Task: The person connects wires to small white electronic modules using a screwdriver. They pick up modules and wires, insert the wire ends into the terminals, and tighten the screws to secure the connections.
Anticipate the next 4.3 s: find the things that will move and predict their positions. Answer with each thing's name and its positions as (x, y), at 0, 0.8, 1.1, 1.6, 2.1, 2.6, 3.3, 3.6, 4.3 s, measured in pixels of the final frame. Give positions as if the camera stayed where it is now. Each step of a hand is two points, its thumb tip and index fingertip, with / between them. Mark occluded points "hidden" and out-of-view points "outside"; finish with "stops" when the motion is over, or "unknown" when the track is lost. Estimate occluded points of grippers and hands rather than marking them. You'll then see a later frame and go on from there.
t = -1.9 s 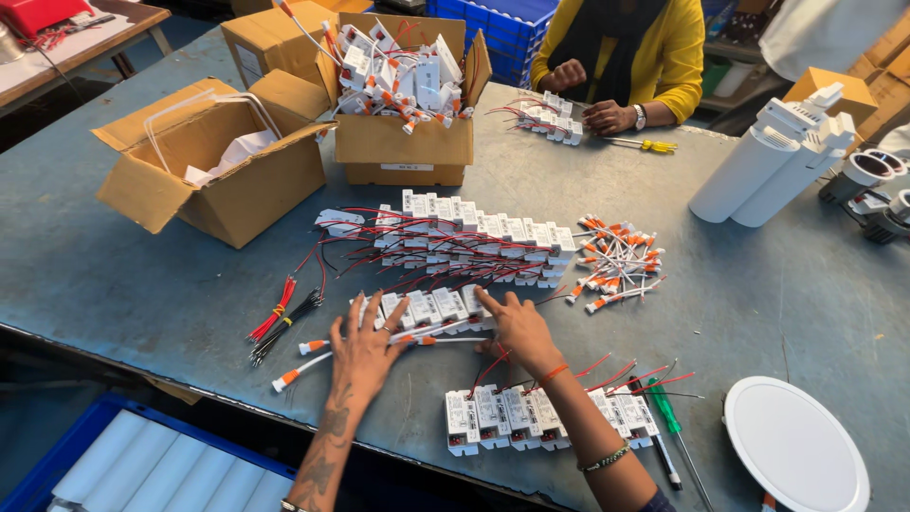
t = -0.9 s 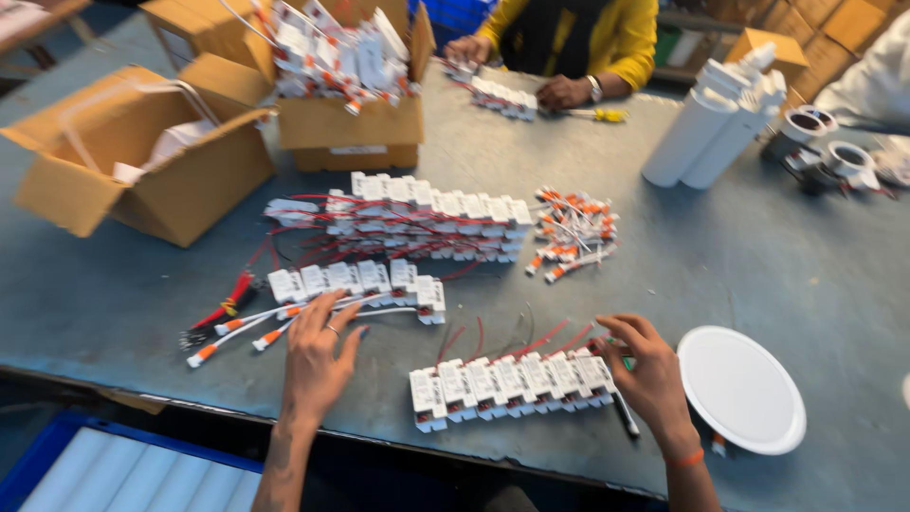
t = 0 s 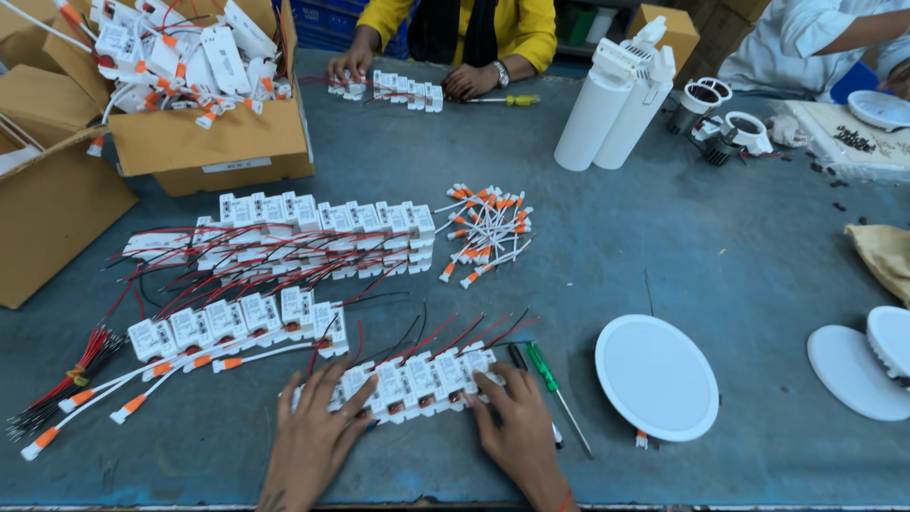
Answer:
black screwdriver: (526, 378) (531, 363) (524, 365) (534, 357) (520, 358) (508, 363) (452, 406) (411, 449) (384, 448)
white cable with orange connector: hidden hidden hidden (497, 160) (278, 405) (281, 449) (285, 506) outside (270, 511)
left hand: (370, 418)/(373, 375) (477, 223)/(493, 212) (505, 222)/(509, 216) (490, 157)/(497, 142) (271, 357)/(278, 333) (276, 431)/(286, 422) (316, 478)/(316, 456) (312, 474)/(312, 462) (310, 486)/(309, 465)
right hand: (476, 398)/(483, 372) (540, 377)/(545, 363) (534, 383)/(540, 369) (545, 369)/(553, 353) (523, 371)/(527, 344) (499, 365)/(506, 350) (432, 393)/(436, 410) (428, 400)/(427, 427) (338, 455)/(341, 458)

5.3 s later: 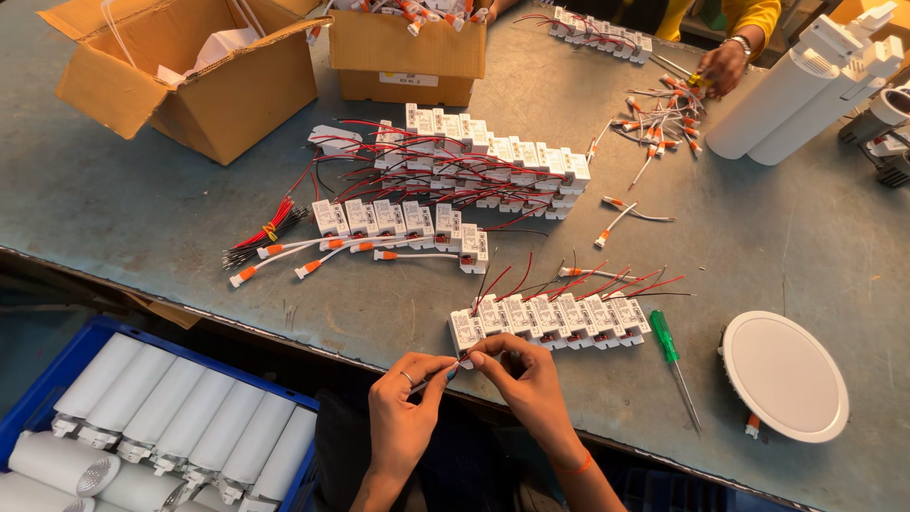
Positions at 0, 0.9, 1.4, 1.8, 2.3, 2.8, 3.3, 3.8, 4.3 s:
black screwdriver: (512, 366) (506, 403) (509, 402) (547, 388) (532, 368) (481, 346) (472, 349) (470, 347) (642, 292)
white cable with orange connector: (424, 384) (429, 390) (433, 388) (411, 385) (404, 382) (386, 378) (384, 359) (382, 354) (412, 379)
right hand: (474, 356)/(472, 357) (486, 354)/(479, 360) (478, 360)/(474, 363) (592, 335)/(555, 358) (588, 321)/(562, 360) (522, 294)/(514, 338) (500, 304)/(502, 346) (495, 307)/(499, 346) (619, 267)/(619, 292)

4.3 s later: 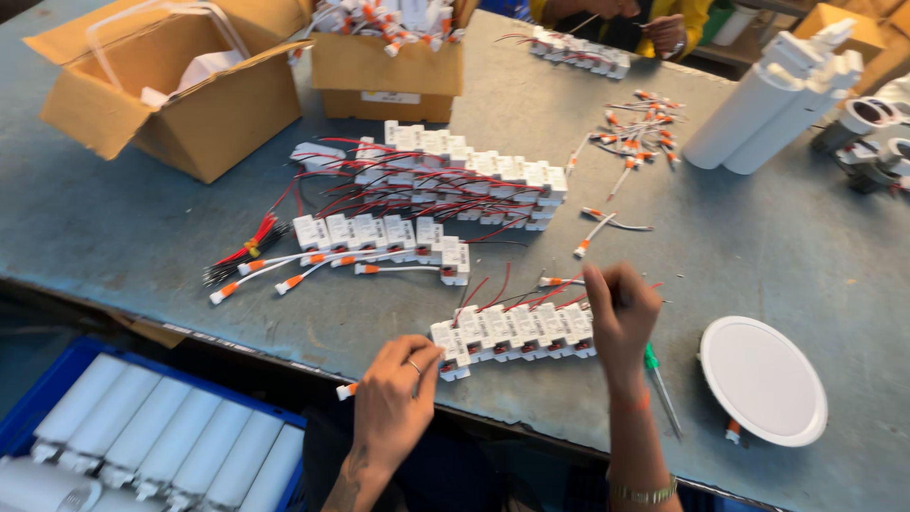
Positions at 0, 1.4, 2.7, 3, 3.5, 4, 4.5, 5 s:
black screwdriver: (620, 296) (499, 447) (511, 387) (535, 402) (544, 337) (550, 345) (526, 338) (554, 353)
white electronic module: (449, 348) (449, 348) (449, 348) (445, 335) (427, 322) stops
white cable with orange connector: (373, 381) (361, 347) stops
white cable with orange connector: (593, 235) (448, 384) (450, 394) (426, 391) (428, 374) stops
left hand: (439, 365)/(441, 351) (439, 336)/(451, 320) (449, 389)/(453, 382) (429, 387)/(431, 380) (443, 362)/(445, 355) (449, 356)/(450, 352) stops
right hand: (596, 272)/(598, 297) (463, 435)/(473, 415) (478, 377)/(480, 366) (447, 354)/(464, 344) (509, 313)/(512, 309) (513, 319)/(517, 322) (493, 324)/(495, 313) (475, 326)/(464, 305)

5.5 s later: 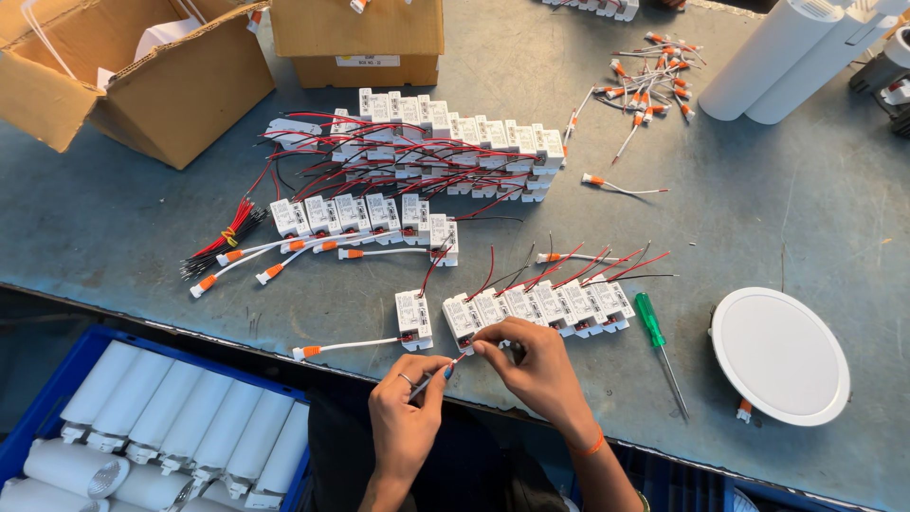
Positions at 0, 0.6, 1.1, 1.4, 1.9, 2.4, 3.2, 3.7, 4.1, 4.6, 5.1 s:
black screwdriver: (519, 353) (522, 373) (555, 339) (562, 339) (562, 341) (517, 314) (464, 344) (462, 340) (459, 341) (516, 342) (642, 261)
white electronic module: (414, 319) (414, 319) (414, 319) (414, 319) (414, 319) (414, 319) (414, 319) (414, 319) (414, 319) (414, 319) (395, 306)
white electronic module: (461, 320) (461, 320) (461, 320) (461, 320) (461, 320) (461, 320) (461, 320) (461, 320) (461, 320) (461, 320) (431, 303)
white cable with orange connector: (346, 346) (346, 346) (346, 346) (346, 346) (346, 346) (346, 346) (346, 346) (346, 346) (346, 346) (346, 346) (328, 369)
white cable with orange connector: (429, 380) (431, 385) (426, 380) (428, 372) (424, 374) (380, 383) (383, 386) (382, 374) (387, 368) (431, 357) (359, 375)
left hand: (445, 368)/(448, 361) (452, 368)/(455, 360) (445, 360)/(447, 352) (444, 357)/(446, 350) (446, 354)/(446, 348) (450, 353)/(450, 347) (447, 351)/(451, 341) (441, 356)/(452, 342) (449, 362)/(456, 343) (447, 358)/(444, 337) (432, 335)/(452, 300)
right hand: (478, 346)/(479, 338) (477, 349)/(476, 350) (511, 328)/(506, 320) (522, 325)/(517, 317) (527, 322)/(525, 335) (537, 281)/(526, 328) (487, 310)/(496, 346) (487, 298)/(499, 335) (474, 299)/(488, 339) (592, 320)/(573, 358) (619, 249)/(618, 243)

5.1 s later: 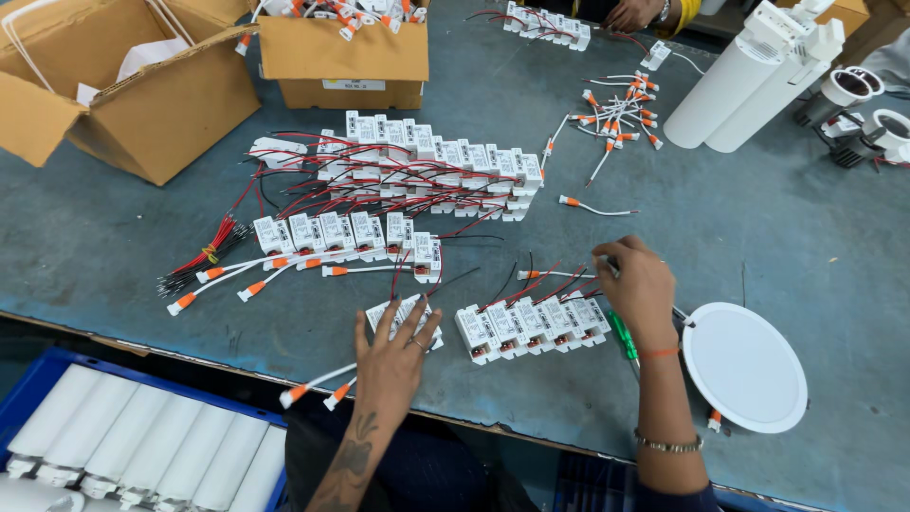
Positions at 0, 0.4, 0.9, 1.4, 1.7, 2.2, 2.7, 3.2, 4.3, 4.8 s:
black screwdriver: (617, 273) (666, 296) (534, 379) (541, 370) (525, 398) (512, 415) (510, 410) (553, 407) (559, 385) (526, 340)
white electronic module: (384, 319) (359, 303) (366, 313) stops
white electronic module: (419, 316) (396, 303) stops
white cable with orange connector: (320, 380) (293, 356) (304, 353) stops
white cable with orange connector: (348, 387) (324, 365) (330, 358) stops
white cable with orange connector: (556, 274) (563, 259) (525, 307) (474, 374) (474, 379) (467, 385) (461, 380) (439, 378) (437, 378) (441, 364)
left hand: (420, 347)/(440, 312) (400, 333)/(417, 297) (473, 380)/(486, 337) (462, 384)/(471, 364) (466, 386)/(475, 370) (465, 391)/(471, 375) (460, 383)/(464, 373) (451, 369)/(452, 363) (448, 369)/(449, 366) (456, 357)/(454, 357)
right hand: (596, 262)/(595, 257) (600, 262)/(596, 258) (519, 359)/(498, 344) (500, 356)/(497, 357) (509, 356)/(501, 365) (498, 365)/(490, 372) (490, 369)/(488, 370) (548, 357)/(540, 354) (556, 341)/(544, 353) (576, 296)/(542, 339)

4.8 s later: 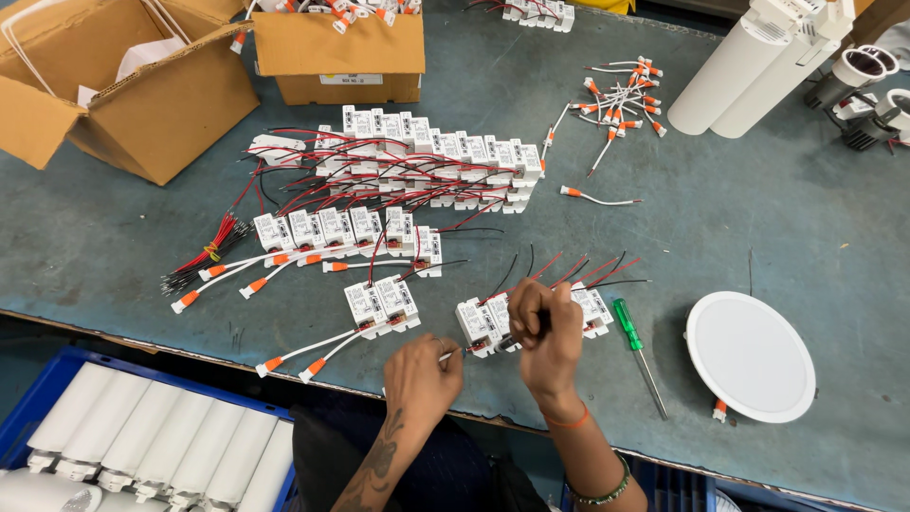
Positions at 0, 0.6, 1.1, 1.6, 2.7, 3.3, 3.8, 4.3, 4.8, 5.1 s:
black screwdriver: (523, 333) (491, 333) (482, 339) (483, 341) (683, 241) (688, 289) (561, 367) (536, 384) (520, 403) (520, 402)
white electronic module: (476, 326) (476, 326) (476, 326) (476, 326) (432, 298) (423, 303) stops
white cable with orange connector: (441, 358) (445, 356) (447, 354) (448, 360) (363, 356) stops
white cable with orange connector: (597, 201) (597, 201) (597, 201) (597, 201) (604, 198) (529, 258) (485, 363) (469, 374) (460, 382) (461, 381)
left hand: (456, 351)/(454, 351) (459, 349)/(457, 350) (461, 347)/(458, 346) (462, 353)/(461, 351) (436, 323)/(456, 290) (493, 340)/(500, 301) (469, 373)/(483, 354) (449, 383)/(465, 369) (452, 389)/(461, 376) (453, 385)/(460, 378)
right hand: (573, 288)/(540, 332) (519, 282)/(516, 326) (513, 293)/(512, 333) (508, 298)/(510, 337) (649, 201)/(647, 186) (596, 284)/(581, 264) (511, 365)/(506, 354) (494, 362)/(490, 370) (490, 371)/(481, 370) (486, 376)/(481, 374)

